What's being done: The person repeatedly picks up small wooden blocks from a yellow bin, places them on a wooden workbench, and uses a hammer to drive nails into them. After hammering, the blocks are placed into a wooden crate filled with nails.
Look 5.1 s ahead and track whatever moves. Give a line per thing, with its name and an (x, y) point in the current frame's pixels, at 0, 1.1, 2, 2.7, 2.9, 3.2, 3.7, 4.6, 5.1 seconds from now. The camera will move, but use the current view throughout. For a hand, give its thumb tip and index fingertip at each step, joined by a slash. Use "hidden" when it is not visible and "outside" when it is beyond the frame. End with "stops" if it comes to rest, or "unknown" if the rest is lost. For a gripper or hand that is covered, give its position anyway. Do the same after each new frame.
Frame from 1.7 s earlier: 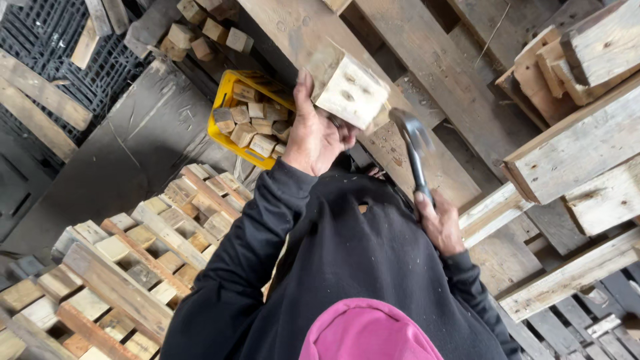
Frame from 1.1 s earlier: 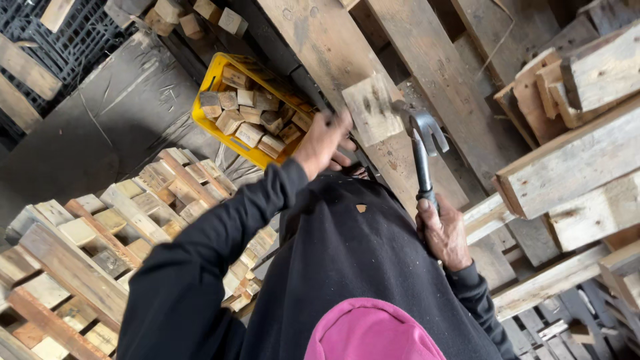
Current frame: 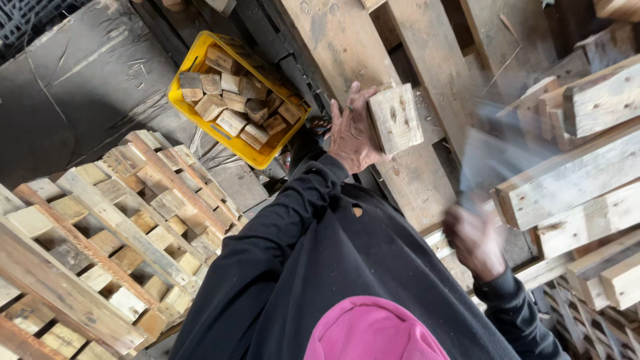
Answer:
claw hammer: (475, 180) (461, 166) (424, 164) (447, 142) (448, 136) (449, 135) (479, 158) (438, 147) (463, 150)
pale wooden block with nail holes: (395, 120) (389, 68) outside outside hidden hidden hidden hidden hidden
weathered brown wooden block: hidden hidden outside (541, 35) (433, 62) (386, 65) (408, 99) (414, 100) (420, 101)
left hand: (394, 162)/(370, 92) (398, 96)/(386, 58) outside (508, 68)/(516, 5) (389, 68)/(402, 45) (377, 95)/(360, 64) (399, 130)/(386, 80) (404, 133)/(391, 81) (405, 134)/(392, 83)
right hand: (460, 206)/(456, 199) (445, 200)/(433, 203) (410, 186)/(406, 198) (429, 165)/(419, 177) (427, 162)/(419, 174) (428, 162)/(419, 171) (454, 194)/(442, 195) (443, 190)/(438, 202) (469, 189)/(457, 205)

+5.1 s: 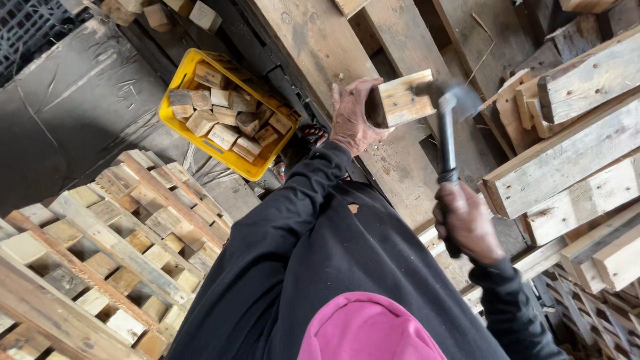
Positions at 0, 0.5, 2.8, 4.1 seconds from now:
claw hammer: (447, 142) (431, 139) (562, 244) (458, 127)
weathered brown wooden block: (403, 99) (397, 100) (383, 112) (391, 101)
left hand: (392, 132)/(374, 84) (391, 131)/(373, 83) (383, 141)/(354, 103) (393, 135)/(354, 91)
right hand: (455, 180)/(447, 196) (440, 178)/(428, 194) (581, 267)/(581, 250) (472, 194)/(459, 204)

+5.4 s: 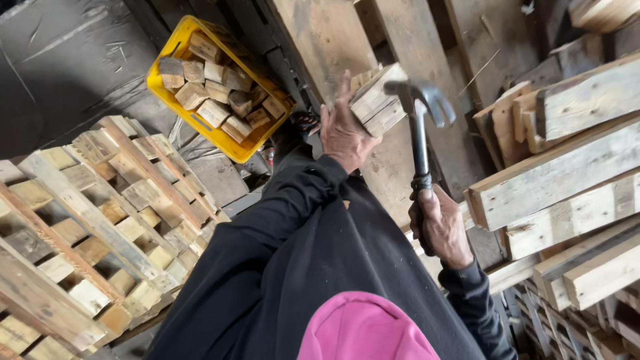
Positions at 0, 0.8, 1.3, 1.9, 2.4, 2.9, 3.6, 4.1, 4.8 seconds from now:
claw hammer: (419, 145) (438, 164) (397, 162) (395, 163) (423, 151) (379, 175) (424, 176) (426, 178) (557, 201)
weathered brown wooden block: (380, 100) (405, 81) (507, 41) stops
yellowish stained wooden block: (605, 13) (605, 13) (605, 13) outside (388, 120) (385, 112) (386, 110) (376, 100) (384, 101)
left hand: (388, 135)/(350, 83) (397, 118)/(375, 66) (519, 54)/outside (561, 15)/outside (378, 143)/(410, 84) (377, 138)/(408, 82) (375, 136)/(407, 79) (374, 133)/(372, 71) (372, 140)/(361, 85)
right hand: (429, 199)/(419, 205) (425, 194)/(411, 196) (389, 188)/(384, 201) (387, 186)/(385, 196) (407, 178)/(399, 184) (373, 210)/(378, 208) (402, 210)/(398, 210) (410, 211)/(399, 212) (507, 230)/(481, 211)

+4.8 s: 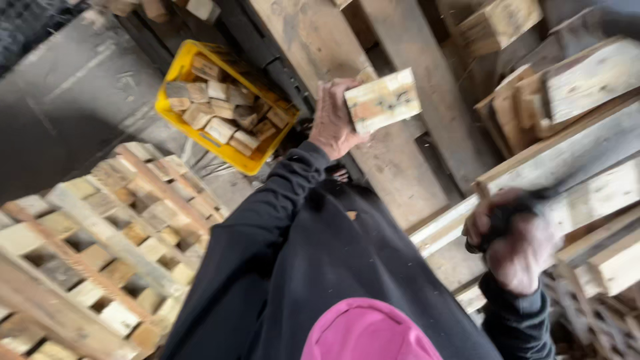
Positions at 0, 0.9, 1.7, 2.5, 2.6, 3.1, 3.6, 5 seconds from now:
claw hammer: (565, 185) (603, 254) (439, 148) (419, 158) (409, 158) (582, 264) (587, 248) (412, 161)
yellowish stained wooden block: (382, 101) (392, 98) (398, 92) (357, 86) (370, 88) (393, 93) (404, 84) (389, 102)
left hand: (374, 140)/(356, 89) (380, 134)/(362, 83) (383, 132)/(364, 83) (367, 130)/(329, 84) (377, 132)/(340, 83) (384, 136)/(361, 78) (392, 128)/(369, 75) (376, 136)/(361, 84)
right hand: (516, 219)/(489, 202) (558, 250)/(532, 224) (459, 191)/(444, 201) (423, 184)/(405, 200) (416, 191)/(400, 205) (583, 297)/(533, 240) (577, 274)/(514, 221) (418, 202)/(407, 205)

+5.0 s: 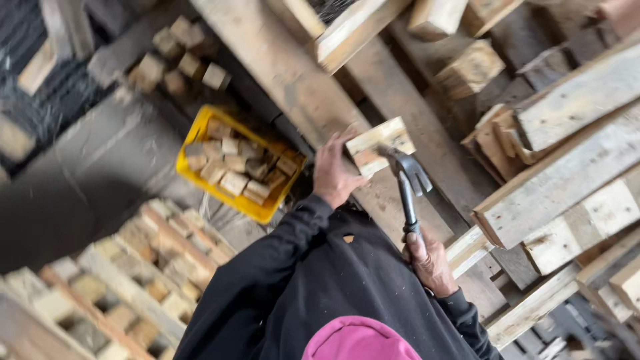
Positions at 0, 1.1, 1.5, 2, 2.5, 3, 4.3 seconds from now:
claw hammer: (407, 198) (388, 222) (395, 220) (398, 217) (393, 221) (428, 190) (573, 276)
yellowish stained wooden block: (380, 146) (513, 41) stops
white wooden block: hidden (536, 11) outside outside stops
tan wooden block: hidden outside outside outside outside (349, 112) (387, 132)
left hand: (371, 179)/(352, 135) (562, 14)/(547, 7) outside unknown
right hand: (417, 236)/(409, 239) (380, 246)/(385, 252) (385, 241)/(387, 247) (388, 239)/(388, 244) (384, 243)/(385, 247) (414, 217)/(406, 226) (546, 291)/(509, 252)

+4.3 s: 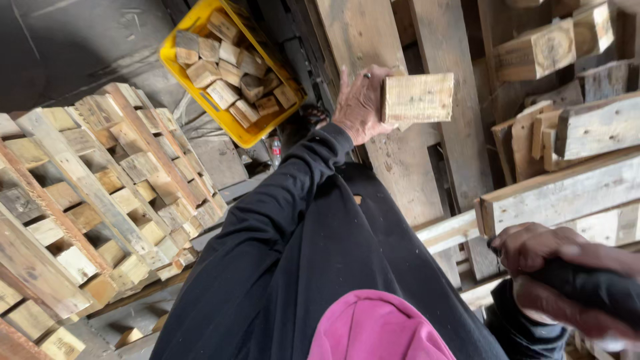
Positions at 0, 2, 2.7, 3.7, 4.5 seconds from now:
claw hammer: (590, 285) (398, 183) (442, 153) (470, 191) (581, 307)
tan wooden block: (418, 98) outside hidden hidden hidden
white and orange wooden block: hidden hidden (381, 84) (408, 107) (410, 107)
right hand: (556, 292)/(528, 248) (387, 200)/(384, 211) (420, 176)/(410, 187) (455, 235)/(437, 232) (582, 329)/(550, 298)

